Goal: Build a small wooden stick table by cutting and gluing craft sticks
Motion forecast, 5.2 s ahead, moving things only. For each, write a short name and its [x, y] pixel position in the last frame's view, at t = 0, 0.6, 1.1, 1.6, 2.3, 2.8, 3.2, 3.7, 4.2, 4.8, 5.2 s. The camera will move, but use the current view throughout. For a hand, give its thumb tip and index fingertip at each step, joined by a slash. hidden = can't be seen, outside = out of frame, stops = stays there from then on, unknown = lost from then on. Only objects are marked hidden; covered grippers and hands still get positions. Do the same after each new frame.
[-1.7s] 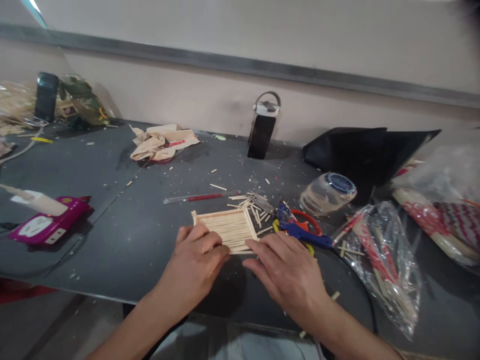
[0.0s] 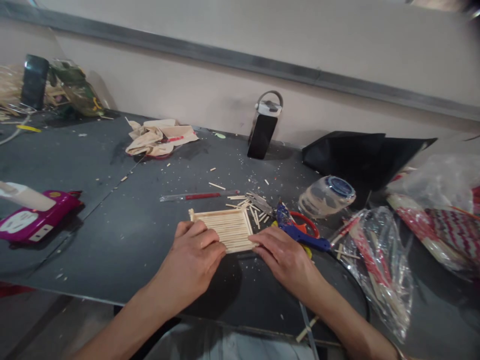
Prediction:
small wooden stick table: [223, 230] [223, 229] [223, 230] [223, 231] [225, 226] [223, 220] [221, 225] stops
left hand: [224, 247]/[226, 256] [224, 248]/[227, 256] [225, 248]/[226, 256] [219, 255]/[221, 240] [193, 232]/[192, 219] [193, 236]/[193, 226] [193, 243]/[195, 238] [194, 242]/[197, 242] [194, 242]/[197, 241] [194, 242]/[196, 239] [194, 243]/[198, 235]
right hand: [258, 246]/[248, 243] [257, 245]/[247, 243] [258, 246]/[247, 242] [257, 246]/[247, 240] [262, 228]/[250, 219] [256, 234]/[246, 228] [249, 241]/[243, 241] [250, 239]/[245, 243] [250, 239]/[245, 244] [249, 240]/[244, 238] [249, 245]/[243, 236]

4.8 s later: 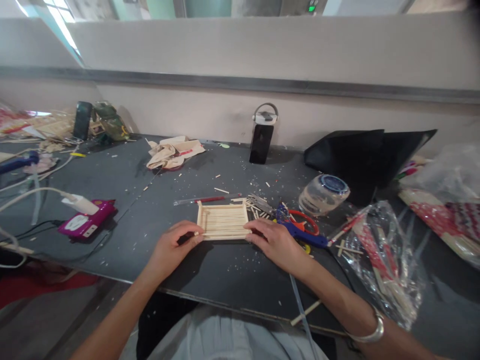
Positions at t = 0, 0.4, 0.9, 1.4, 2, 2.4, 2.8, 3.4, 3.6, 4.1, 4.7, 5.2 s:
small wooden stick table: [223, 221] [224, 221] [224, 221] [224, 221] [229, 186] [241, 162] [245, 165] [213, 228] [216, 232] stops
left hand: [201, 236]/[203, 234] [201, 237]/[204, 231] [202, 240]/[205, 231] [202, 238]/[204, 236] [192, 191]/[194, 171] [205, 160]/[210, 155] [211, 155]/[216, 158] [189, 240]/[189, 238] [193, 252]/[196, 251] stops
right hand: [248, 234]/[243, 233] [248, 239]/[242, 231] [248, 235]/[245, 237] [248, 235]/[244, 239] [266, 179]/[260, 169] [283, 144]/[273, 147] [282, 160]/[272, 158] [239, 239]/[235, 233] [240, 247]/[237, 249] stops

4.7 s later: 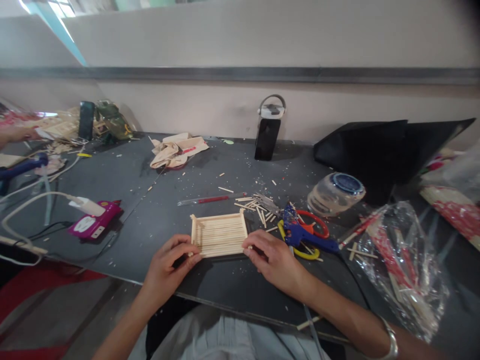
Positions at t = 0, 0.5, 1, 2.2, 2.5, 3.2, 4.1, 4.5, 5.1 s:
small wooden stick table: [220, 235] [219, 235] [219, 236] [219, 238] [216, 226] [257, 139] [251, 178] [234, 190] [224, 233]
left hand: [197, 255]/[200, 254] [197, 255]/[200, 254] [198, 256]/[201, 248] [196, 257]/[199, 254] [184, 243]/[181, 216] [205, 154]/[195, 125] [217, 180]/[214, 166] [202, 190]/[199, 179] [200, 257]/[208, 253]
right hand: [248, 247]/[244, 254] [248, 249]/[244, 254] [247, 250]/[242, 250] [245, 254]/[241, 252] [257, 243]/[247, 207] [334, 123]/[309, 111] [287, 180]/[279, 166] [267, 189]/[259, 177] [252, 254]/[243, 246]

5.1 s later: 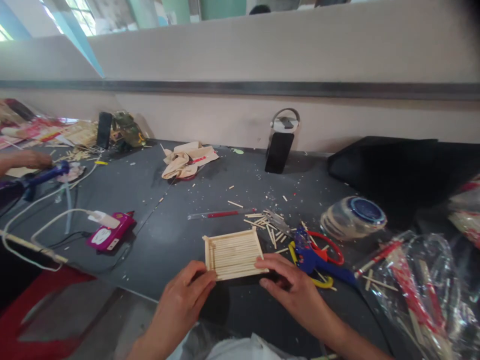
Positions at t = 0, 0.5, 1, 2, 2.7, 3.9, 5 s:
small wooden stick table: [235, 254] [235, 254] [235, 254] [236, 253] [237, 256] [234, 262] [260, 212]
left hand: [211, 280]/[219, 275] [206, 278]/[214, 282] [197, 286]/[214, 288] [204, 277]/[215, 284] [205, 284]/[211, 265] [207, 248]/[214, 238] [251, 212]/[238, 181]
right hand: [263, 279]/[254, 270] [264, 273]/[253, 268] [264, 272]/[256, 275] [264, 271]/[257, 274] [346, 267]/[327, 244] [269, 266]/[266, 265] [299, 217]/[289, 239]

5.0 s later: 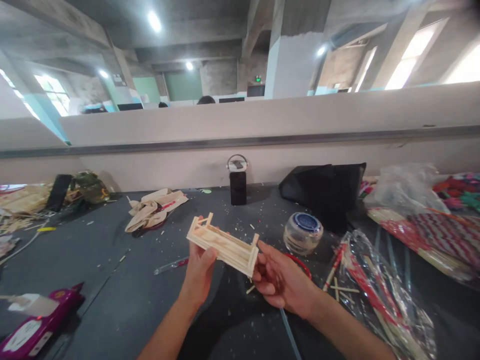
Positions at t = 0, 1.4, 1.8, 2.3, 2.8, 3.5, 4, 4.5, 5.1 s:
small wooden stick table: [223, 246] [218, 271] [208, 271] [184, 298] [184, 292] [184, 288] [204, 236] [222, 222] [218, 223]
left hand: [212, 247]/[202, 220] [219, 249]/[219, 228] [214, 257]/[215, 232] [197, 303]/[197, 249] [185, 276]/[179, 247] [159, 315]/[140, 293] [188, 241]/[185, 235] [207, 220]/[206, 217] [198, 224]/[196, 221]
right hand: [258, 243]/[253, 267] [230, 246]/[232, 257] [221, 277]/[224, 290] [232, 310]/[228, 310] [249, 283]/[242, 285] [224, 292]/[201, 273] [231, 242]/[221, 238] [235, 222]/[234, 219] [237, 226]/[237, 223]

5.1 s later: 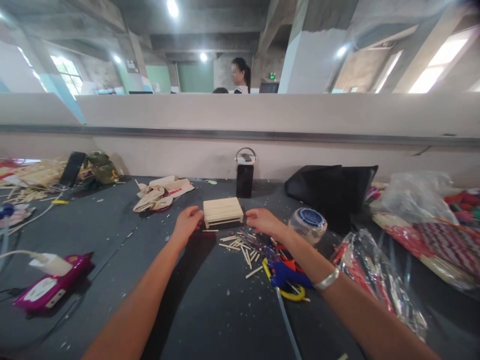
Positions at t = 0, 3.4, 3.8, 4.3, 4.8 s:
left hand: [203, 210]/[201, 207] [192, 203]/[191, 212] [192, 204]/[192, 213] unknown
right hand: [241, 214]/[241, 212] [329, 206]/[362, 197] [322, 204]/[355, 197] [322, 203]/[350, 201] [323, 203]/[350, 201]

